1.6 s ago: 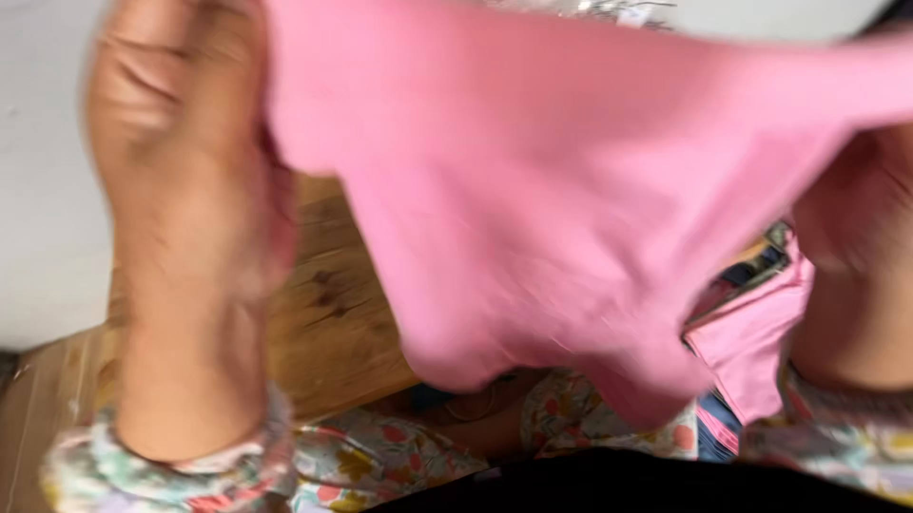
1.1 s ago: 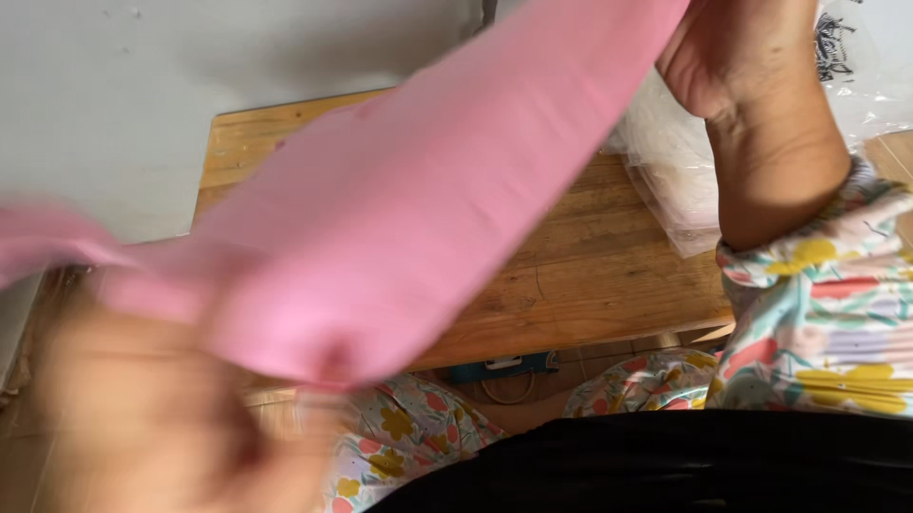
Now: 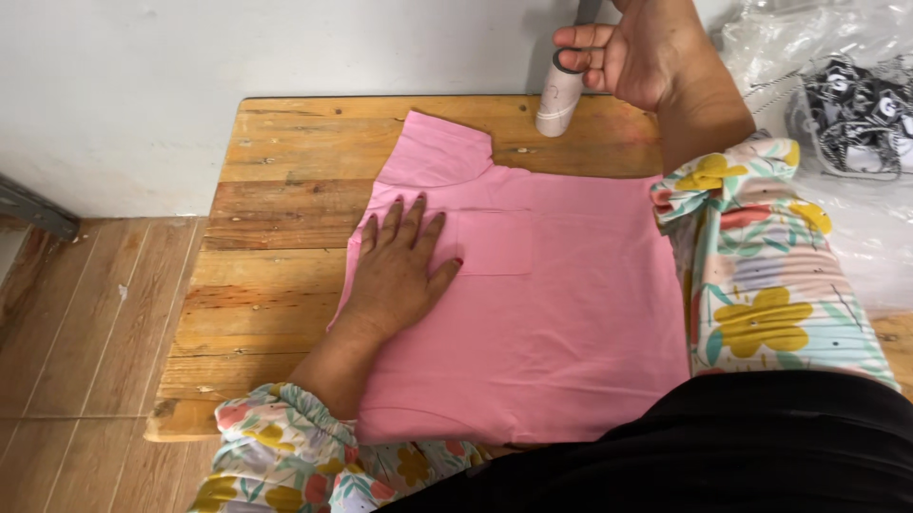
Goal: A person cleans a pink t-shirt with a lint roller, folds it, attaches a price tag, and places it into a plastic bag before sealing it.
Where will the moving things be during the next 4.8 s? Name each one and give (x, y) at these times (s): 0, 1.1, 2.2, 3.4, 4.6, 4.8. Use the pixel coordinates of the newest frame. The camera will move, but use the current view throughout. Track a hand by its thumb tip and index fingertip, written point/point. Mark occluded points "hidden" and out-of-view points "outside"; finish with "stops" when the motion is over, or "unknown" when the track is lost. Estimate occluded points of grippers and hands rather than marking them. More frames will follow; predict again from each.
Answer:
lint roller with gray handle: (565, 74) (504, 143) (517, 218) (552, 300) (650, 274) (509, 297)
left hand: (458, 269)/(442, 220) (445, 255)/(388, 207) (413, 242)/(390, 207) (428, 247)/(419, 206) stops
right hand: outside/(601, 3) (559, 182)/(550, 161) (576, 272)/(562, 248) (611, 388)/(585, 328) (694, 369)/(684, 324) (570, 386)/(549, 335)

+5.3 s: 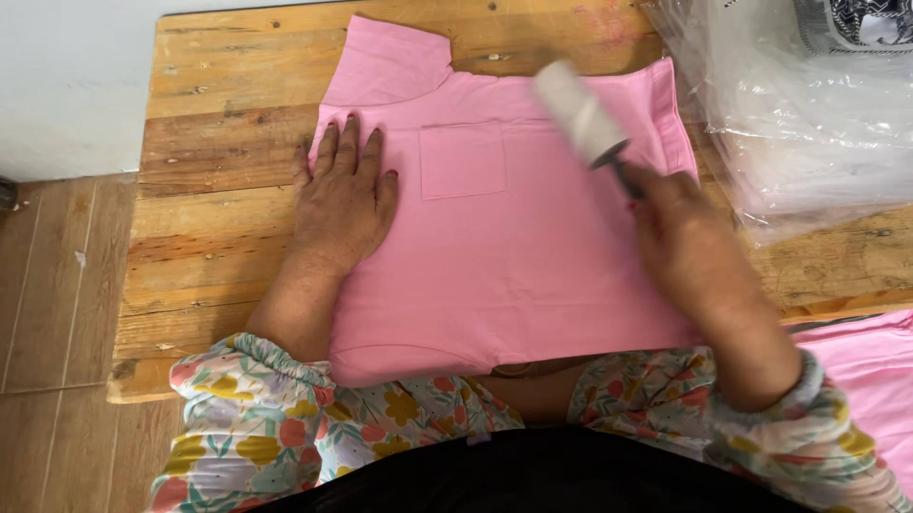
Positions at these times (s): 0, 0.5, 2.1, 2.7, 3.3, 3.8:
pink t-shirt: (506, 221) (506, 221) (433, 3) (479, 161) (468, 171) (468, 171)
lint roller with gray handle: (592, 131) (584, 114) hidden (476, 214) (585, 67) (577, 70)
left hand: (392, 183)/(378, 135) (396, 184)/(381, 144) (114, 65)/(123, 64) (447, 303)/(415, 237) (451, 307)/(426, 243) (452, 307)/(425, 243)
right hand: (644, 216)/(628, 172) (625, 188)/(622, 159) unknown

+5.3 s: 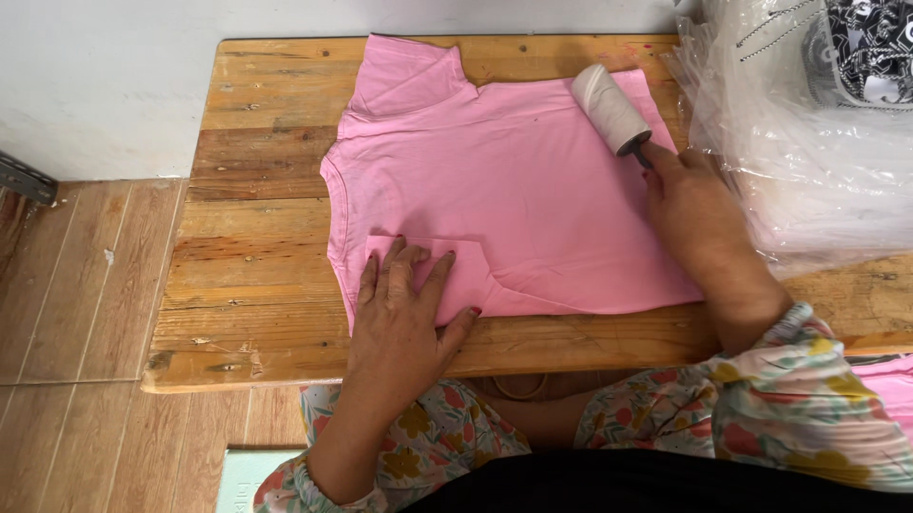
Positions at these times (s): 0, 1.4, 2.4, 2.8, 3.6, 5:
pink t-shirt: (499, 192) (499, 192) (499, 192) (499, 192) (511, 181) (576, 165)
lint roller with gray handle: (622, 125) (558, 151) (605, 48) (562, 5) outside outside
left hand: (471, 321)/(449, 262) (472, 323)/(452, 260) (472, 324)/(453, 263) (458, 307)/(445, 254) (424, 273)/(425, 260) (364, 162)/(343, 94)
right hand: (643, 188)/(639, 158) (604, 212)/(590, 170) (664, 14)/(698, 22) outside (515, 319)/(504, 291) (847, 74)/(851, 46)

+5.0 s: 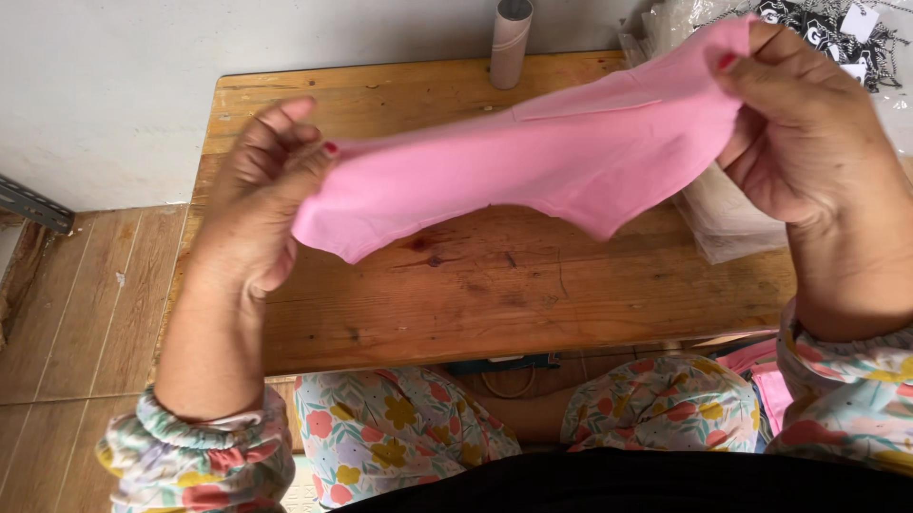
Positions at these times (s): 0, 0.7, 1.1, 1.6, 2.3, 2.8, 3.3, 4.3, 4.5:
pink t-shirt: (521, 164) (512, 131) (479, 224) (461, 192) stops
black hang tag with string: hidden hidden hidden hidden (839, 82) (885, 45) outside (528, 111) (427, 138)
left hand: (333, 167)/(313, 112) (356, 197)/(340, 175) (378, 320)/(379, 286) (671, 133)/(681, 118) (752, 91)/(787, 76) (779, 72)/(781, 46) (828, 2)/outside (527, 116)/(519, 117) (429, 152)/(427, 142)
right hand: (722, 73)/(721, 51) (685, 170)/(674, 145) (636, 287)/(610, 271) (899, 80)/(885, 65) (860, 94)/(850, 83) (911, 60)/outside outside/(903, 42) (605, 124)/(594, 124) (552, 190)/(542, 193)

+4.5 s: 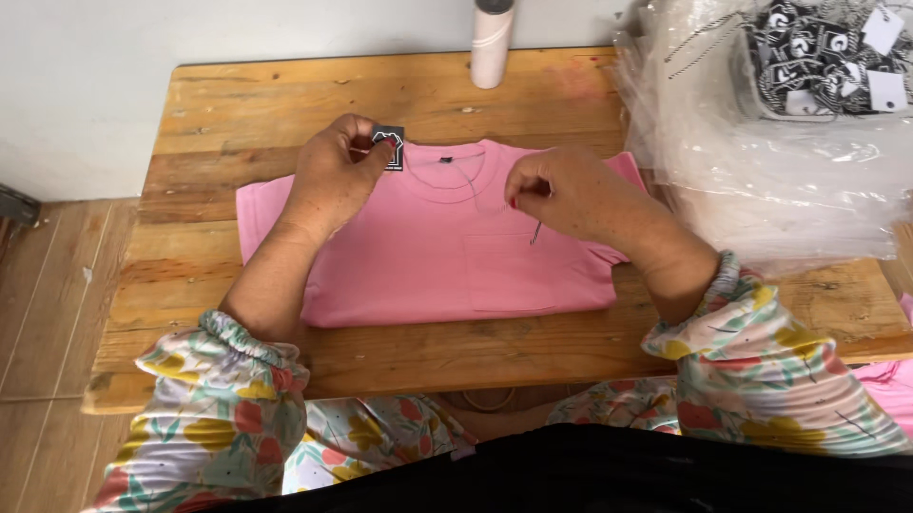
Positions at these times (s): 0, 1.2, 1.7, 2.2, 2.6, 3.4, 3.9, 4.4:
black hang tag with string: (387, 147) (446, 195) stops
bunch of black stringed tags: (827, 60) (796, 57) (777, 80) (771, 90) (788, 107) (789, 110) (772, 107) (772, 107)
left hand: (393, 159)/(392, 148) (678, 141)/(776, 92) (661, 166)/(732, 142) (659, 179)/(728, 150) (694, 170)/(729, 161) (696, 170)/(719, 170) (672, 178)/(718, 174) (684, 170)/(718, 163)
right hand: (524, 208)/(513, 211) (795, 104)/(823, 10) (817, 84)/(814, 17) (751, 145)/(753, 64) (743, 174)/(758, 129) (748, 190)/(763, 134) (774, 82)/(763, 82) (787, 75)/(784, 68)

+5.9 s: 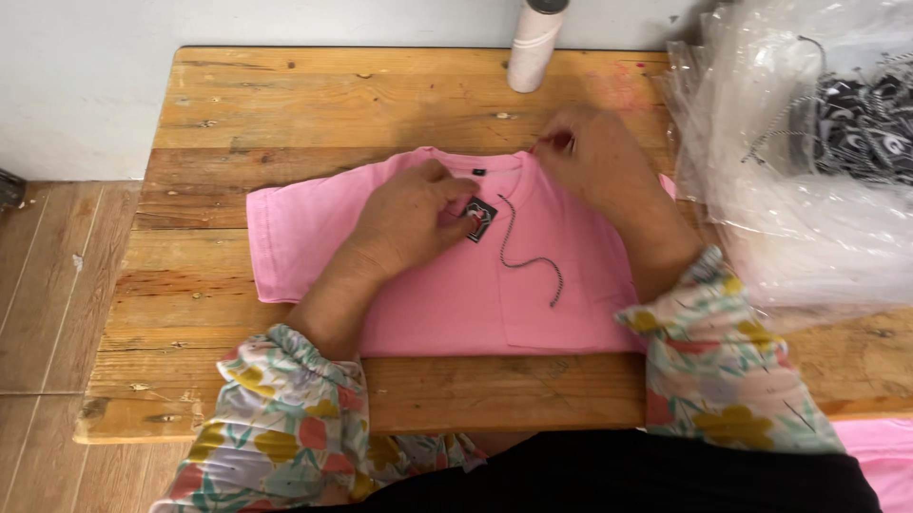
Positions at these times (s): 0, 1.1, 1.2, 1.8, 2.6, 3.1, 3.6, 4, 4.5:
black hang tag with string: (478, 218) (475, 235) (474, 235) (465, 240) stops
left hand: (472, 228)/(474, 197) (500, 312)/(512, 261) (489, 278)/(504, 247) (489, 194)/(489, 191) (493, 205)/(486, 168) (491, 199)/(487, 175) (485, 199)/(483, 162) stops
right hand: (545, 154)/(549, 151) (527, 174)/(523, 167) (530, 170)/(520, 162) (521, 179)/(512, 171) (514, 194)/(516, 192) (518, 189)/(522, 188) (519, 195)/(514, 191) (518, 202)/(514, 205) (518, 199)/(512, 200)

